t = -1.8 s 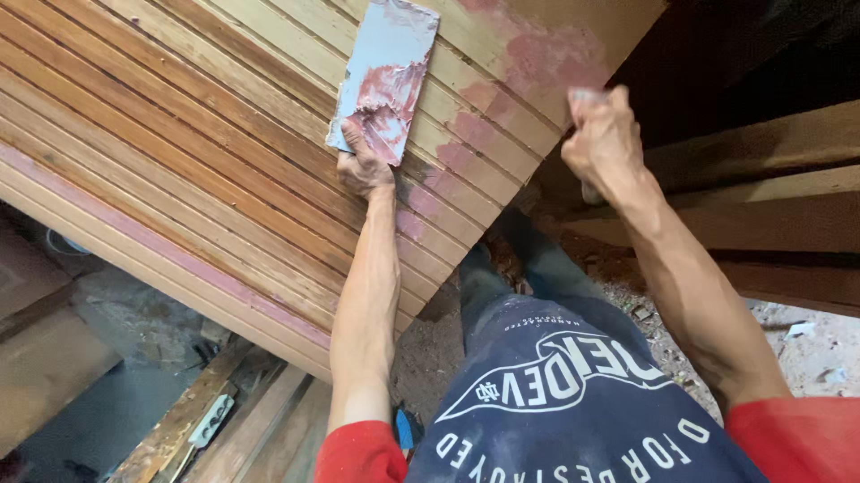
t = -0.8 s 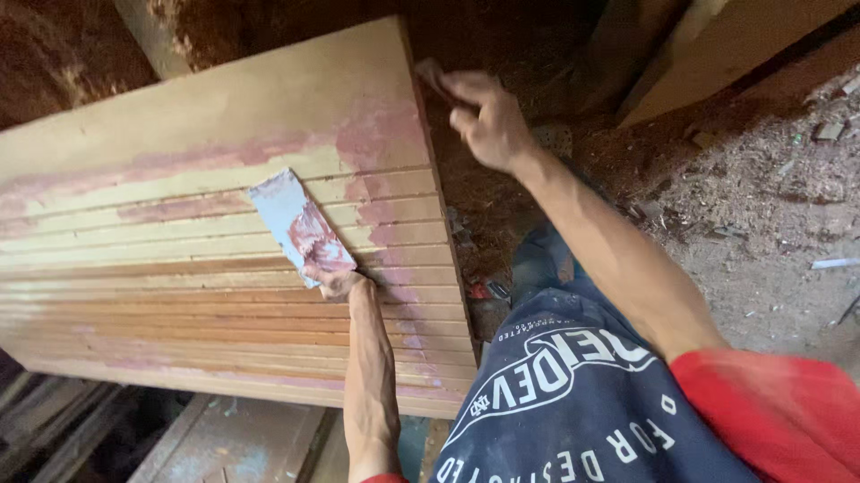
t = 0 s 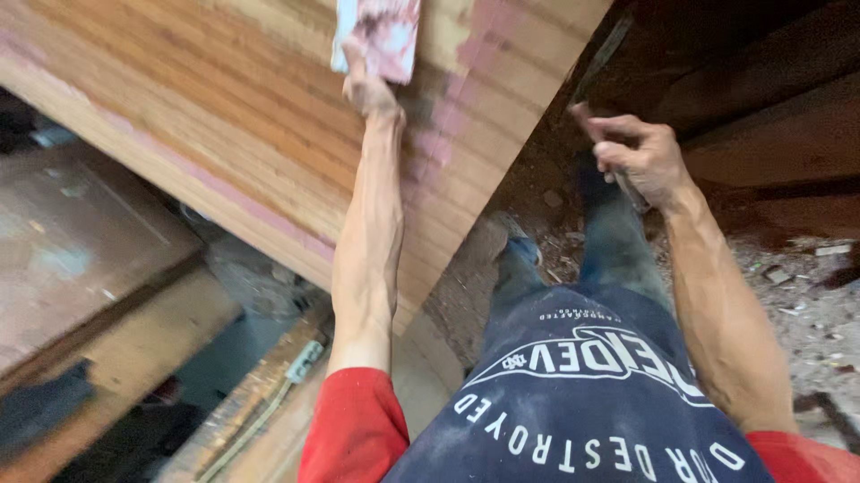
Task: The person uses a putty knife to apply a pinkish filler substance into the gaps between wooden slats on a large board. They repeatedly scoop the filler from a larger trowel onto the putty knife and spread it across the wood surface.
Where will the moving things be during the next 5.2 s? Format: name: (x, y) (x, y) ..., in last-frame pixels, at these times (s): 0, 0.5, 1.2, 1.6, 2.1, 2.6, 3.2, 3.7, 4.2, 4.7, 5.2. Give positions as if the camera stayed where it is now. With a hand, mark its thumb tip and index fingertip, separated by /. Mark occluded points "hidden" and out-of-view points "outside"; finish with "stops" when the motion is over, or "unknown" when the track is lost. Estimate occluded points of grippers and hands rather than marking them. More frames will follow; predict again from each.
white rectangular trowel plate with pink filler: (378, 24) (326, 265) (356, 337) (377, 337) (337, 282) (350, 291) (365, 275) (361, 276) (367, 275) (366, 278) (350, 285)
putty knife: (605, 150) (474, 329) (429, 362) (500, 350) (444, 259) (448, 213) (443, 212) (423, 216) (473, 223) (449, 248) (462, 257)
left hand: (345, 41)/(374, 43) (302, 285)/(312, 251) (351, 376)/(360, 353) (371, 371)/(382, 349) (325, 321)/(343, 297) (339, 329)/(354, 306) (353, 317)/(374, 297) (351, 318)/(367, 297) (355, 317)/(374, 298) (355, 319)/(374, 299) (341, 329)/(357, 305)
right hand: (599, 148)/(593, 124) (466, 327)/(467, 305) (429, 372)/(418, 346) (496, 347)/(499, 326) (445, 264)/(436, 249) (450, 227)/(442, 210) (453, 230)/(445, 219) (413, 223)/(392, 189) (446, 222)/(445, 208) (430, 242)/(409, 215) (440, 253)/(430, 229)

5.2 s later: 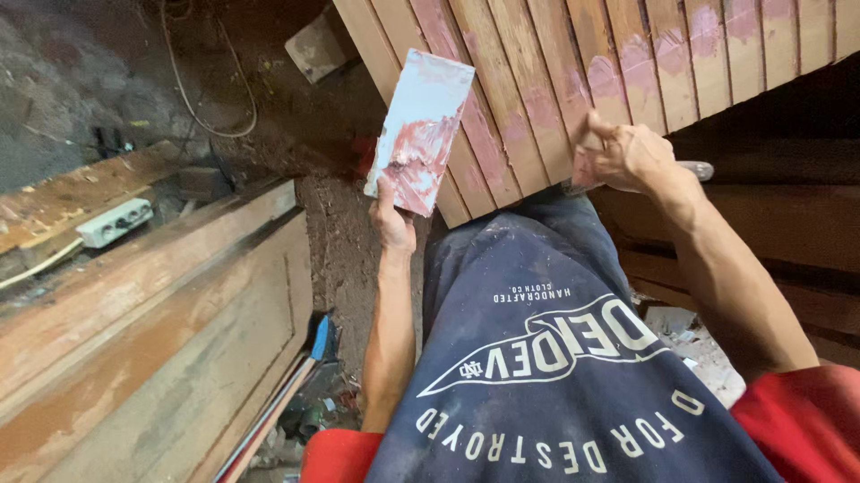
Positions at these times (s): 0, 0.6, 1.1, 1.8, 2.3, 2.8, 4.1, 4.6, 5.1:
white rectangular trowel plate with pink filler: (419, 131) (470, 95) (502, 118) (576, 67) (584, 73) (530, 96) (570, 47) (549, 53) (579, 47)
putty knife: (621, 168) (686, 115) (732, 96) (780, 124) (760, 99) (759, 34) (821, 13) outside (832, 17)
left hand: (379, 182)/(391, 165) (429, 134)/(430, 119) (477, 157)/(473, 141) (548, 102)/(531, 90) (545, 113)/(526, 100) (495, 139)/(490, 130) (537, 81)/(521, 73) (521, 85)/(513, 82) (546, 76)/(531, 72)
right hand: (595, 152)/(584, 121) (689, 108)/(695, 53) (725, 75)/(700, 51) (779, 121)/(784, 87) (746, 111)/(763, 82) (744, 51)/(755, 24) (807, 54)/(801, 27) (846, 15)/outside (815, 57)/(818, 24)

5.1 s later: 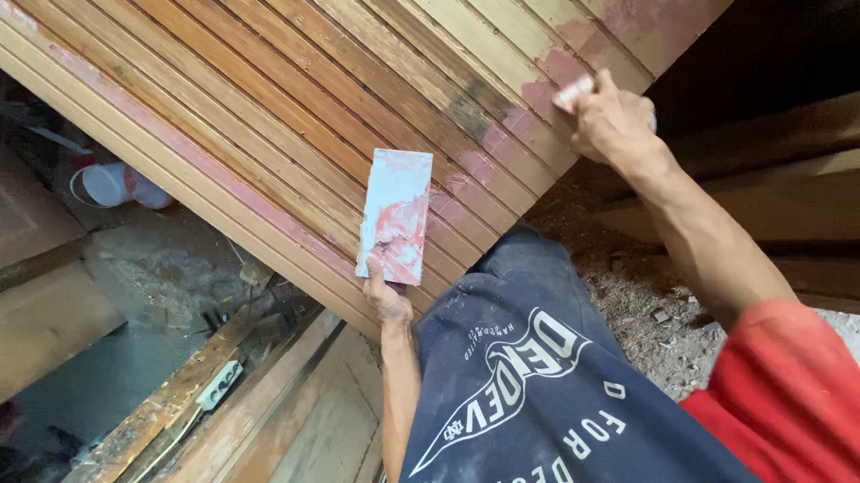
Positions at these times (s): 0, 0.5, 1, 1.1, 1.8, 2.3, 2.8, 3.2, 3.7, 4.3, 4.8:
white rectangular trowel plate with pink filler: (395, 216) (408, 216) (412, 223) (421, 221) (435, 228) (422, 219) (405, 224) (402, 213) (398, 206) (398, 203) (404, 196)
putty knife: (586, 101) (588, 152) (601, 195) (623, 187) (602, 208) (613, 162) (597, 108) (575, 104) (581, 89) (575, 80) (603, 84)
left hand: (366, 259)/(375, 241) (374, 254)/(386, 235) (382, 262)/(394, 242) (388, 259)/(401, 243) (402, 259)/(413, 245) (387, 259)/(401, 243) (376, 265)/(389, 249) (371, 254)/(384, 239) (367, 246)/(380, 229) (367, 241)/(381, 227) (370, 234)/(385, 221)
right hand: (591, 134)/(581, 108) (588, 171)/(591, 148) (597, 204)/(596, 187) (619, 198)/(621, 184) (605, 194)/(597, 208) (611, 182)/(608, 157) (598, 133)/(590, 104) (570, 124)/(562, 94) (579, 111)/(570, 87) (584, 107)/(574, 88) (606, 109)/(600, 78)

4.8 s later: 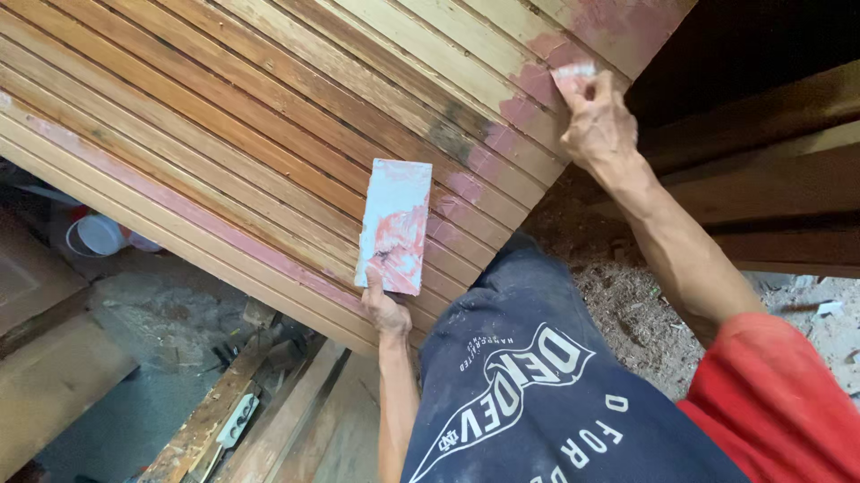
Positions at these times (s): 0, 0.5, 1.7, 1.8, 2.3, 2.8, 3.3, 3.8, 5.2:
white rectangular trowel plate with pink filler: (395, 225) (384, 228) (354, 278) (356, 272) (351, 255) (313, 264) (333, 353) (313, 408) (307, 399)
putty knife: (579, 94) (603, 56) (598, 54) (566, 52) (448, 54) (500, 89) (463, 266) (406, 316) (394, 356)
left hand: (365, 268)/(379, 252) (361, 270)/(372, 253) (345, 324)/(355, 301) (345, 319)/(355, 296) (339, 301)/(349, 281) (312, 314)/(314, 295) (345, 405)/(349, 376) (321, 452)/(322, 427) (303, 444)/(311, 409)
right hand: (585, 118)/(575, 88) (598, 99)/(599, 73) (592, 40)/(580, 30) (557, 47)/(543, 33) (446, 48)/(448, 43) (493, 81)/(489, 69) (452, 271)/(447, 248) (404, 325)/(408, 309) (390, 364)/(394, 353)

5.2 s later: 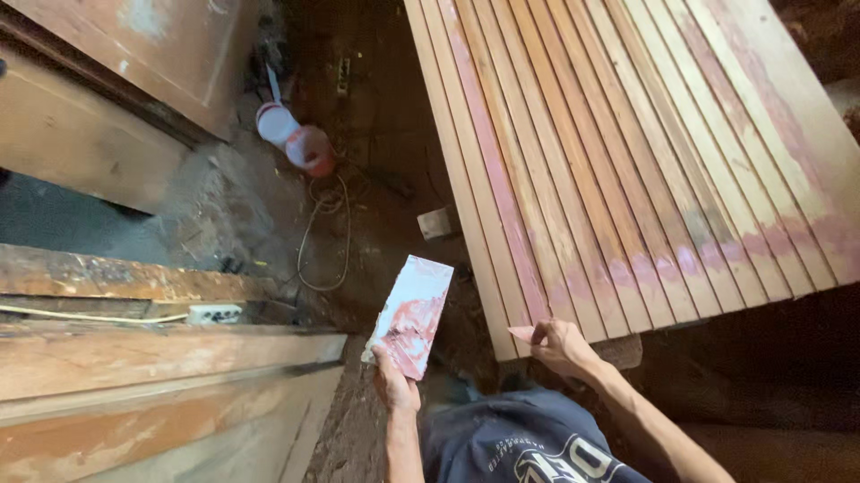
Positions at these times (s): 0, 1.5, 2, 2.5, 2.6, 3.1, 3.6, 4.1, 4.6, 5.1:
white rectangular trowel plate with pink filler: (408, 317) (315, 183) (303, 143) (262, 117) (254, 110) (233, 109) (265, 130) (269, 145) (226, 50) outside
putty knife: (537, 338) (309, 220) (379, 158) (354, 96) (338, 80) (263, 50) (277, 92) (274, 98) outside outside
white plastic bucket: (278, 126) (278, 126) (278, 126) (278, 126) (278, 126) (278, 126) (278, 126) (267, 100) outside outside
round white bucket lid: (275, 123) (275, 123) (275, 123) (275, 123) (275, 123) (275, 123) (275, 123) (265, 98) outside outside
left hand: (374, 346)/(388, 334) (280, 206)/(295, 211) (274, 156)/(291, 164) (240, 142)/(259, 140) (234, 134)/(250, 132) (221, 127)/(236, 128) (254, 139)/(268, 144) (261, 147)/(274, 149) (199, 63)/(214, 64) outside
right hand: (531, 341)/(533, 338) (305, 231)/(303, 219) (371, 141)/(377, 141) (349, 92)/(358, 94) (330, 75)/(338, 78) (255, 57)/(269, 61) (277, 101)/(278, 97) (272, 99)/(275, 102) outside outside

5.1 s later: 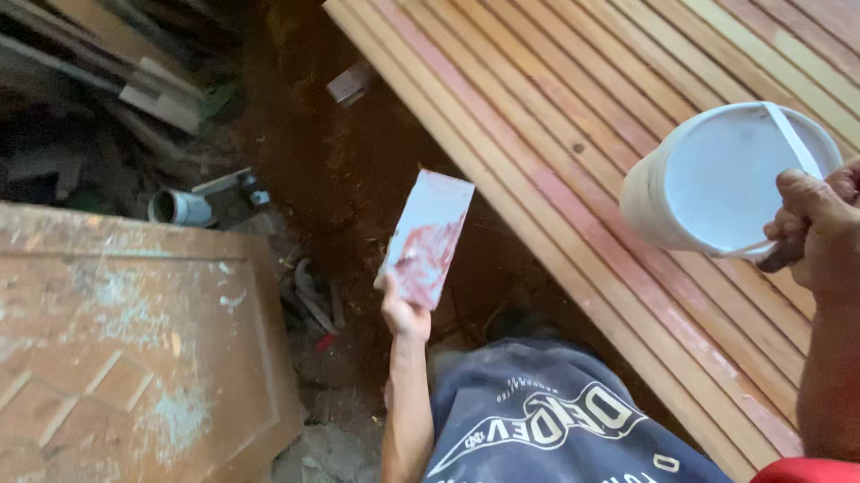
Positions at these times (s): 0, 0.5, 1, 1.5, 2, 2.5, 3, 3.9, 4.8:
white rectangular trowel plate with pink filler: (426, 239) (551, 187) (580, 158) (617, 157) (644, 119) stops
putty knife: (800, 239) outside outside outside outside (758, 217) (859, 287) (638, 202) (622, 200)
white plastic bucket: (726, 185) (760, 213) (761, 213) (769, 216) stops
round white bucket lid: (750, 178) (783, 208) (778, 208) (802, 206) (619, 97) (648, 122) (759, 167) (811, 206) (811, 206)
left hand: (385, 274)/(403, 257) (502, 190)/(519, 185) (546, 157)/(554, 163) (578, 156)/(545, 155) (561, 104)/(565, 100) (586, 119)/(592, 117) (708, 151)/(700, 144) (573, 167)/(559, 135) (574, 180)/(559, 137)
right hand: (787, 178)/(825, 199) outside (832, 251)/(854, 262) (782, 193)/(803, 206) (826, 238)/outside (773, 243)/(760, 233) (833, 296)/outside (634, 205)/(640, 197) (616, 207)/(630, 197)

